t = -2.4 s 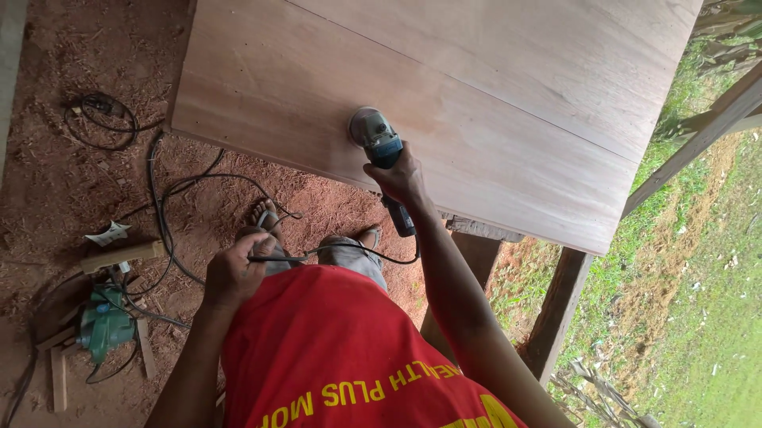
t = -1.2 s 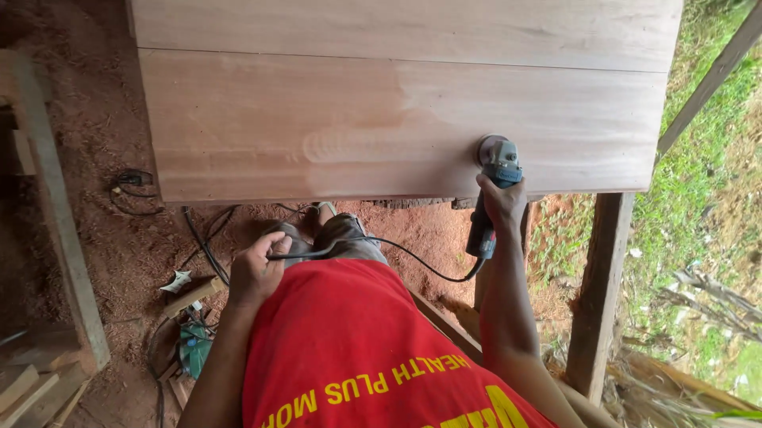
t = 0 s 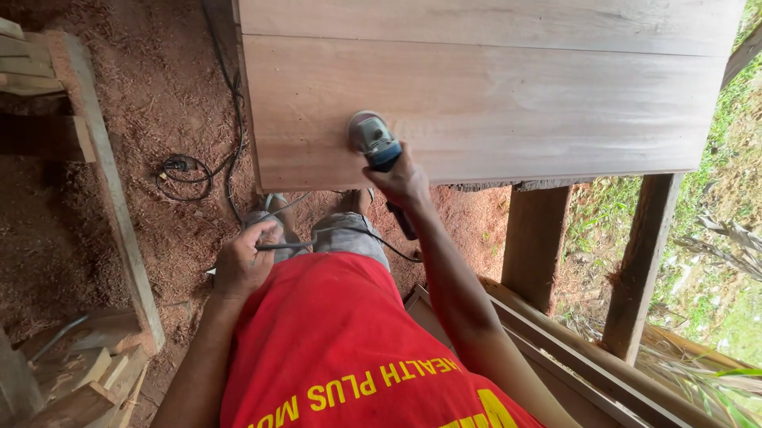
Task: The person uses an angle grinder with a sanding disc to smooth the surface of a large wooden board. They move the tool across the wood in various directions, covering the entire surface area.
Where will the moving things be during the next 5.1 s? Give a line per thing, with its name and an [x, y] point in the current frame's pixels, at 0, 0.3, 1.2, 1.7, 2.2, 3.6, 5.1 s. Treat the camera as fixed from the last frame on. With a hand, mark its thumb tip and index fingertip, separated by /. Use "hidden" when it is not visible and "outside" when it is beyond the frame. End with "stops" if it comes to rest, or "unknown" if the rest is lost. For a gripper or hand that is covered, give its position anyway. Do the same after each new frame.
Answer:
blue angle grinder: [382, 155] [337, 156] [427, 141] [497, 142] [517, 135] [315, 85] [517, 80]
black grinder power cord: [327, 235] [287, 243] [343, 209] [357, 210] [367, 209] [266, 209] [389, 202]
left hand: [278, 230]/[275, 225] [273, 231]/[268, 226] [246, 205]/[211, 189] [235, 209]/[203, 188] [244, 210]/[217, 188] [244, 219]/[216, 190] [233, 227]/[204, 194]
right hand: [366, 172]/[394, 144] [327, 180]/[353, 144] [411, 155]/[440, 135] [478, 147]/[501, 138] [499, 130]/[518, 119] [302, 107]/[329, 78] [494, 88]/[521, 80]

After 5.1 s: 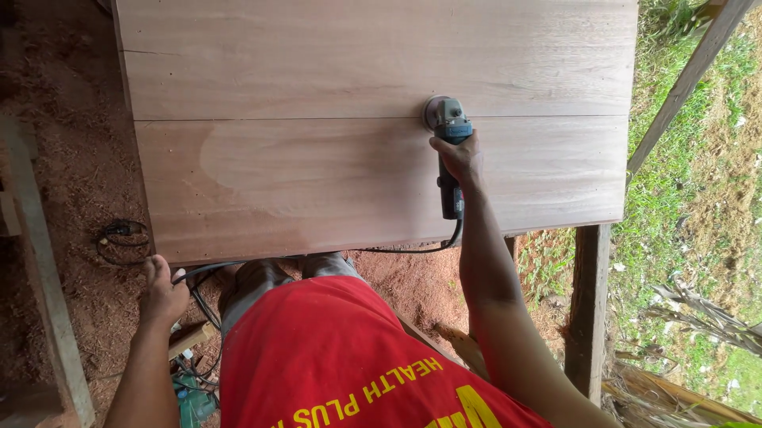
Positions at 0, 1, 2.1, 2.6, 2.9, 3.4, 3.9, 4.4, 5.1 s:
blue angle grinder: [452, 134] [462, 136] [324, 120] [259, 129] [223, 136] [186, 143] [165, 158] [261, 142] [374, 139]
black grinder power cord: [345, 251] [334, 256] [220, 268] [218, 270] [250, 267] [232, 272] [220, 269] [215, 273] [225, 272]
left hand: [178, 285]/[149, 251] [179, 282]/[153, 254] [194, 285]/[169, 253] [197, 286]/[170, 254] [202, 287]/[178, 255] [204, 285]/[180, 256] [209, 282]/[185, 251] [201, 281]/[182, 254] [200, 281]/[182, 254]
right hand: [432, 142]/[458, 134] [444, 139]/[466, 131] [304, 137]/[335, 120] [242, 148]/[273, 127] [205, 157]/[237, 135] [171, 164]/[200, 138] [152, 181]/[180, 149] [241, 157]/[276, 140] [356, 149]/[384, 137]

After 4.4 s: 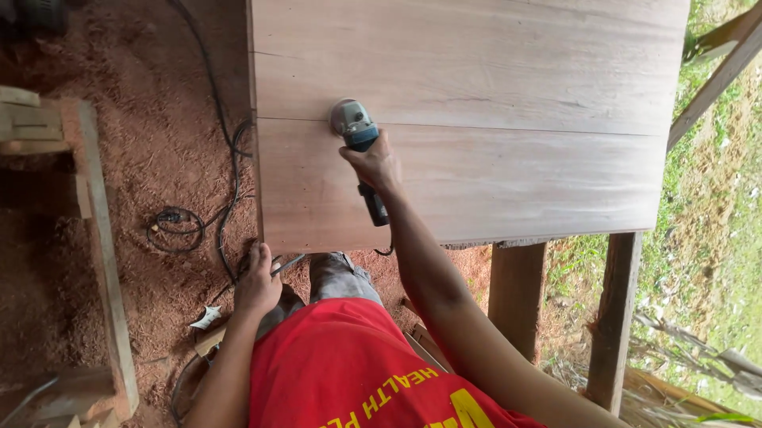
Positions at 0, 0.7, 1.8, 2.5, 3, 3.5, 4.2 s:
blue angle grinder: [361, 139] [462, 146] [562, 164] [491, 163] [393, 160] [314, 157] [291, 152]
black grinder power cord: [289, 262] [296, 261] [393, 259] [379, 253] [340, 252] [289, 261] [290, 263]
right hand: [344, 153]/[371, 138] [445, 154]/[468, 145] [547, 159]/[556, 157] [472, 169]/[489, 158] [375, 174]/[399, 158] [300, 175]/[325, 155] [278, 172]/[302, 146]

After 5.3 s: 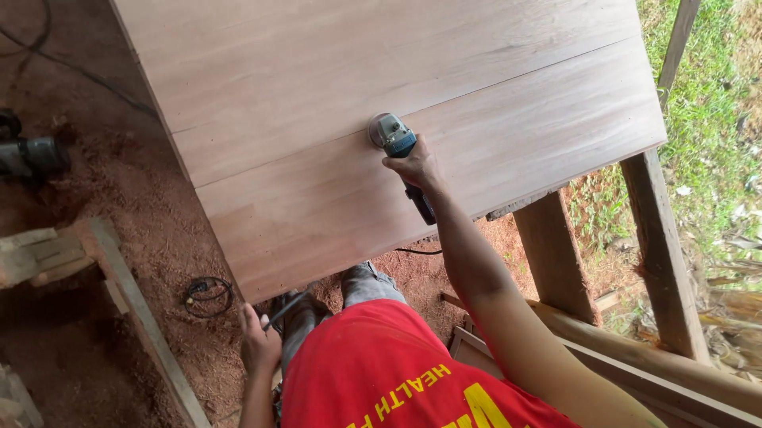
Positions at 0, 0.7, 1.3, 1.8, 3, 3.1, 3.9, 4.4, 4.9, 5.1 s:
blue angle grinder: [399, 145] [479, 126] [534, 143] [478, 161] [263, 217] [252, 219] [221, 229] [316, 193] [409, 170] [448, 162]
black grinder power cord: [289, 304] [353, 277] [392, 262] [374, 271] [304, 298] [299, 298] [297, 293] [321, 284] [352, 274] [355, 277]
left hand: [265, 319]/[244, 301] [273, 337]/[267, 314] [258, 326]/[238, 298] [262, 314]/[246, 286] [254, 314]/[245, 286] [253, 313]/[245, 286] [256, 314]/[246, 286] [263, 316]/[249, 280] [259, 308]/[249, 280] [260, 305]/[248, 281]
right hand: [385, 163]/[409, 145] [461, 134]/[477, 120] [516, 149]/[528, 144] [458, 170]/[477, 155] [251, 238]/[273, 211] [242, 240]/[262, 213] [212, 255]/[233, 221] [303, 214]/[327, 188] [393, 185]/[408, 169] [428, 173]/[438, 161]

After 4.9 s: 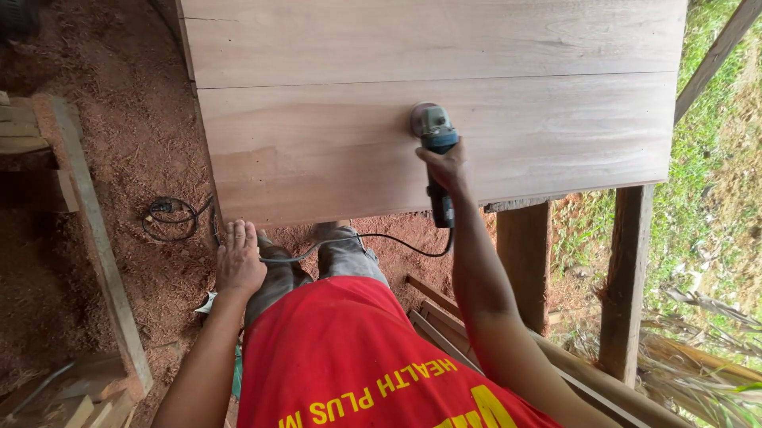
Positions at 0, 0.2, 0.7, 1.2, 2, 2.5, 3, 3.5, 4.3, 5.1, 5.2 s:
blue angle grinder: [438, 141] [479, 142] [409, 151] [305, 160] [262, 174] [332, 182] [397, 171] [503, 165] [423, 182] [298, 204] [297, 202]
black grinder power cord: [355, 235] [358, 239] [344, 245] [318, 243] [305, 255] [297, 263] [333, 256] [369, 254] [335, 254] [329, 268] [332, 267]
left hand: [253, 251]/[247, 219] [254, 247]/[245, 220] [261, 254]/[255, 220] [259, 250]/[253, 218] [271, 252]/[266, 219] [273, 253]/[271, 219] [244, 256]/[238, 225] [234, 253]/[223, 231] [241, 248]/[232, 220] [301, 209]/[316, 230] [299, 207]/[316, 223]
right hand: [418, 153]/[436, 141] [456, 148]/[468, 139] [388, 160]/[403, 148] [293, 181]/[318, 156] [252, 196]/[279, 161] [322, 204]/[347, 178] [386, 189]/[410, 166] [483, 173]/[496, 161] [404, 194]/[418, 183] [289, 220]/[307, 195] [288, 218]/[306, 194]

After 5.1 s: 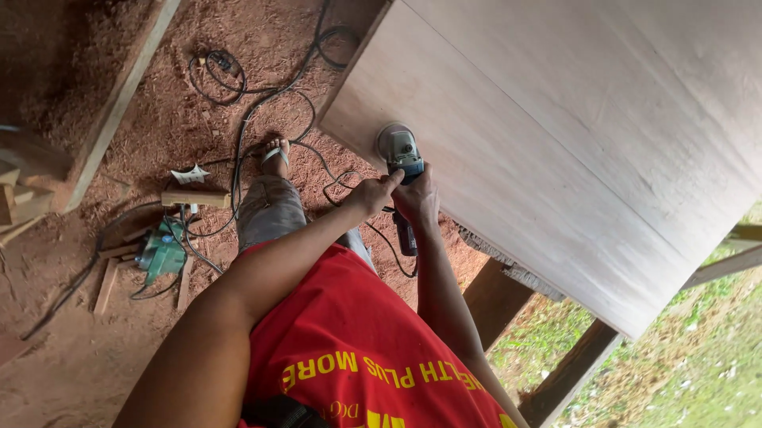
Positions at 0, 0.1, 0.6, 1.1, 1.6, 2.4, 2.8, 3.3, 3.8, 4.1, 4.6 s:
blue angle grinder: [405, 169] [405, 167] [384, 160] [382, 143] [437, 178] [406, 180] [380, 156] [406, 164] [474, 205] [493, 223] [535, 264]
black grinder power cord: [383, 238] [386, 238] [393, 225] [392, 219] [386, 269] [382, 253] [374, 239] [379, 234] [443, 262] [455, 292] [466, 312]
left hand: [401, 174]/[391, 200] [401, 172]/[395, 194] [381, 166]/[387, 186] [378, 149]/[384, 168] [442, 181]/[424, 196] [408, 179]/[401, 200] [376, 155]/[375, 173] [399, 161]/[395, 178] [474, 202]/[458, 216] [493, 221]/[473, 235] [541, 264]/[512, 274]
right hand: [389, 177]/[415, 168] [390, 174]/[414, 166] [372, 175]/[395, 152] [369, 159]/[387, 137] [422, 188]/[441, 172] [390, 189]/[418, 172] [363, 164]/[390, 145] [392, 173]/[421, 157] [464, 209]/[486, 199] [485, 226]/[502, 218] [527, 264]/[538, 262]

